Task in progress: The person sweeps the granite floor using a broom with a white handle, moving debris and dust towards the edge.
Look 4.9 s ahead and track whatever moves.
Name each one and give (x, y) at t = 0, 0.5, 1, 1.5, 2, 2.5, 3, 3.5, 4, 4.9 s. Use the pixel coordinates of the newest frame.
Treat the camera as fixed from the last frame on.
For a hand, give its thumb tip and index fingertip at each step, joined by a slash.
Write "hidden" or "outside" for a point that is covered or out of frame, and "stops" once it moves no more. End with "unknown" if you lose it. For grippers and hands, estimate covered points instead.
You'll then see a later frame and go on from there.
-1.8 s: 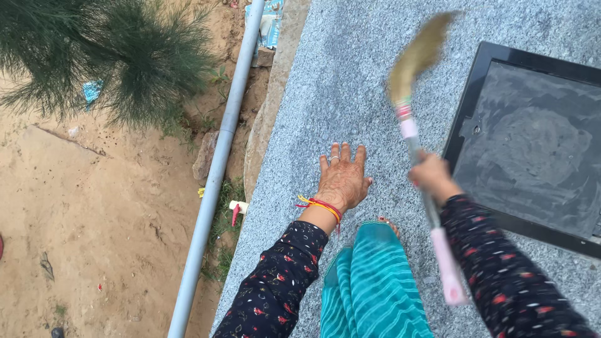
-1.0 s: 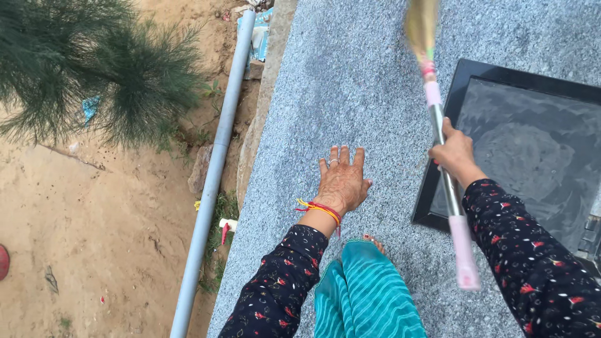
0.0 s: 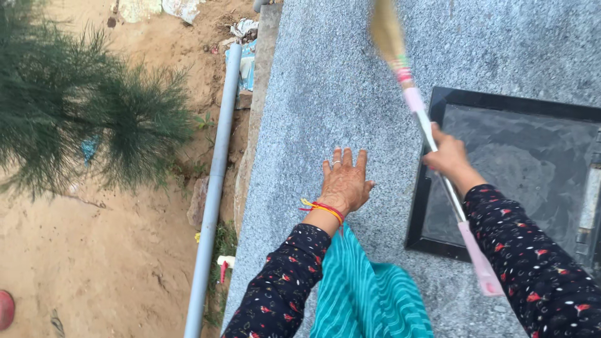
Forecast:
grass broom with pink and white handle: (418, 111) (324, 138) (419, 88) (332, 115) (442, 74) (339, 92) (447, 30) (374, 65) (425, 11) outside
left hand: (372, 183)/(362, 149) (347, 168)/(340, 134) (359, 147)/(352, 114) (344, 136)/(341, 103) (358, 119)/(351, 85) (369, 101)/(361, 68) (390, 76)/(381, 44) (399, 57)/(388, 25) (401, 38)/(393, 7) (379, 12)/outside
right hand: (426, 158)/(430, 123) (349, 177)/(344, 159) (419, 134)/(429, 102) (343, 154)/(345, 140) (437, 121)/(449, 91) (356, 128)/(356, 117) (454, 78)/(460, 45) (381, 99)/(385, 92) (442, 57)/(444, 23) (416, 46)/(424, 6)

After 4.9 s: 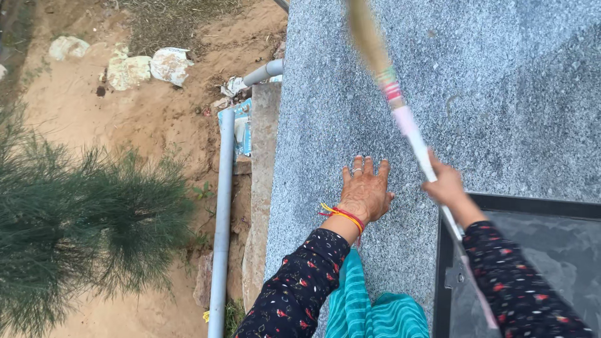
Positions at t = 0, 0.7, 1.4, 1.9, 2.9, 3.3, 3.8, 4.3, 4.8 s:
grass broom with pink and white handle: (411, 133) (349, 149) (411, 134) (405, 94) (407, 81) (502, 67) (362, 59) (476, 45) (366, 33)
left hand: (391, 195)/(383, 159) (381, 180)/(374, 144) (403, 156)/(394, 122) (433, 116)/(418, 82) (459, 99)/(448, 66) (443, 76)/(434, 45) (410, 60)/(402, 27) (405, 48)/(397, 18) (390, 38)/(385, 8)
right hand: (425, 185)/(428, 147) (374, 186)/(369, 169) (405, 170)/(412, 158) (426, 136)/(422, 107) (434, 123)/(428, 95) (486, 103)/(492, 97) (389, 99)/(388, 82) (461, 74)/(472, 63) (389, 65)/(381, 44)

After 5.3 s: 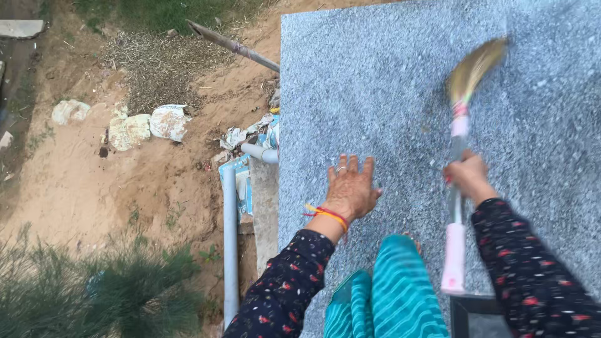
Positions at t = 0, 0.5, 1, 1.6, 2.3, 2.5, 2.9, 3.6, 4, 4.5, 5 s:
grass broom with pink and white handle: (459, 138) (360, 137) (473, 103) (389, 100) (381, 94) (341, 91) (399, 87) (451, 83) (422, 66) (577, 89) (514, 64)
left hand: (380, 192)/(368, 156) (398, 169)/(382, 136) (431, 146)/(415, 114) (436, 120)/(420, 86) (395, 99)/(383, 70) (383, 95)/(372, 66) (385, 95)/(373, 68) (439, 86)/(434, 55) (467, 86)/(464, 50) (538, 86)/(537, 52) (586, 85)/(589, 48)
right hand: (446, 171)/(454, 165) (391, 174)/(380, 148) (466, 141)/(468, 128) (420, 135)/(411, 113) (387, 127)/(392, 111) (371, 122)/(367, 112) (420, 117)/(408, 105) (438, 116)/(445, 105) (428, 106)/(433, 90) (549, 117)/(555, 116) (515, 98)/(522, 83)

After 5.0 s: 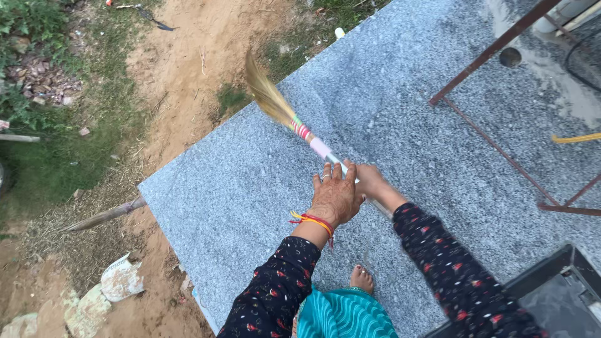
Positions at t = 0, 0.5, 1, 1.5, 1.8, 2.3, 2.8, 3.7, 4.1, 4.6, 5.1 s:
grass broom with pink and white handle: (328, 155) (413, 139) (327, 126) (395, 131) (335, 117) (392, 77) (361, 64) (426, 63) (365, 69) (409, 91) (391, 151)
left hand: (363, 198)/(350, 162) (379, 178)/(370, 144) (340, 166)/(335, 133) (340, 154)/(337, 123) (330, 144)/(327, 113) (336, 121)/(334, 90) (362, 94)/(359, 64) (402, 68)/(399, 42) (387, 76)/(390, 46) (370, 109)/(382, 80) (382, 175)/(402, 152)
right hand: (346, 183)/(345, 164) (404, 173)/(408, 163) (345, 161)/(344, 141) (383, 162)/(389, 153) (334, 147)/(343, 132) (384, 119)/(393, 99) (369, 100)/(373, 78) (420, 94)/(426, 84) (368, 104)/(376, 94) (404, 131)/(407, 106) (376, 191)/(384, 176)

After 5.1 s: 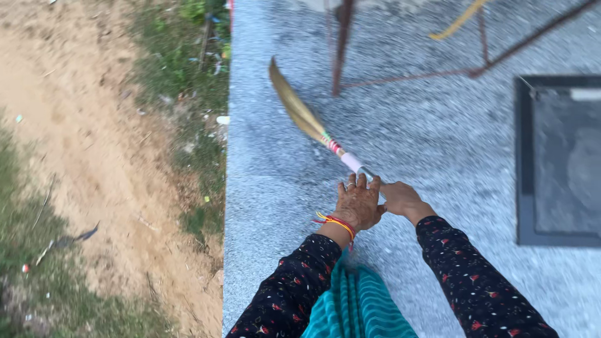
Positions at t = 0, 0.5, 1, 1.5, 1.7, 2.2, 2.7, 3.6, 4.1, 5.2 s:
grass broom with pink and white handle: (359, 168) (452, 223) (501, 242) (507, 307) (527, 306) outside outside outside outside outside
left hand: (384, 209)/(375, 176) (464, 263)/(459, 225) (527, 324)/(528, 282) outside/(524, 317) outside/(529, 332) outside outside outside outside outside
right hand: (384, 207)/(376, 189) (484, 268)/(460, 242) (493, 293)/(491, 268) outside/(495, 321) outside/(510, 319) outside outside outside outside outside

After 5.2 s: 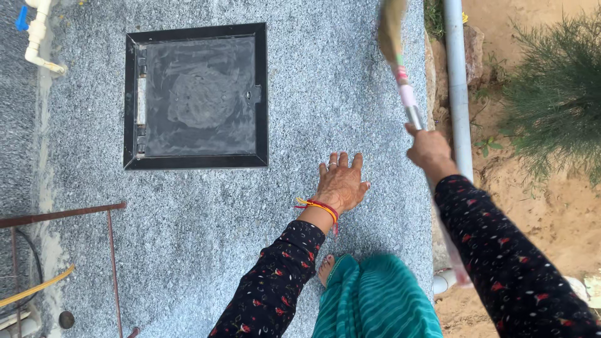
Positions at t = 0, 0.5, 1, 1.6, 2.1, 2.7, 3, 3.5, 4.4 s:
grass broom with pink and white handle: (410, 106) (387, 130) (379, 71) (432, 72) (361, 81) (382, 27) (329, 57) (373, 17) outside
left hand: (367, 185)/(357, 154) (377, 159)/(364, 130) (392, 134)/(374, 108) (399, 117)/(382, 92) (393, 101)/(378, 78) (350, 88)/(337, 64) (341, 85)/(329, 61) (324, 69)/(312, 46) (354, 22)/(338, 1)
right hand: (418, 153)/(408, 129) (413, 160)/(393, 147) (403, 111)/(383, 91) (452, 105)/(436, 88) (392, 113)/(381, 102) (391, 71)/(382, 47) (359, 86)/(340, 73) (386, 56)/(374, 35) outside

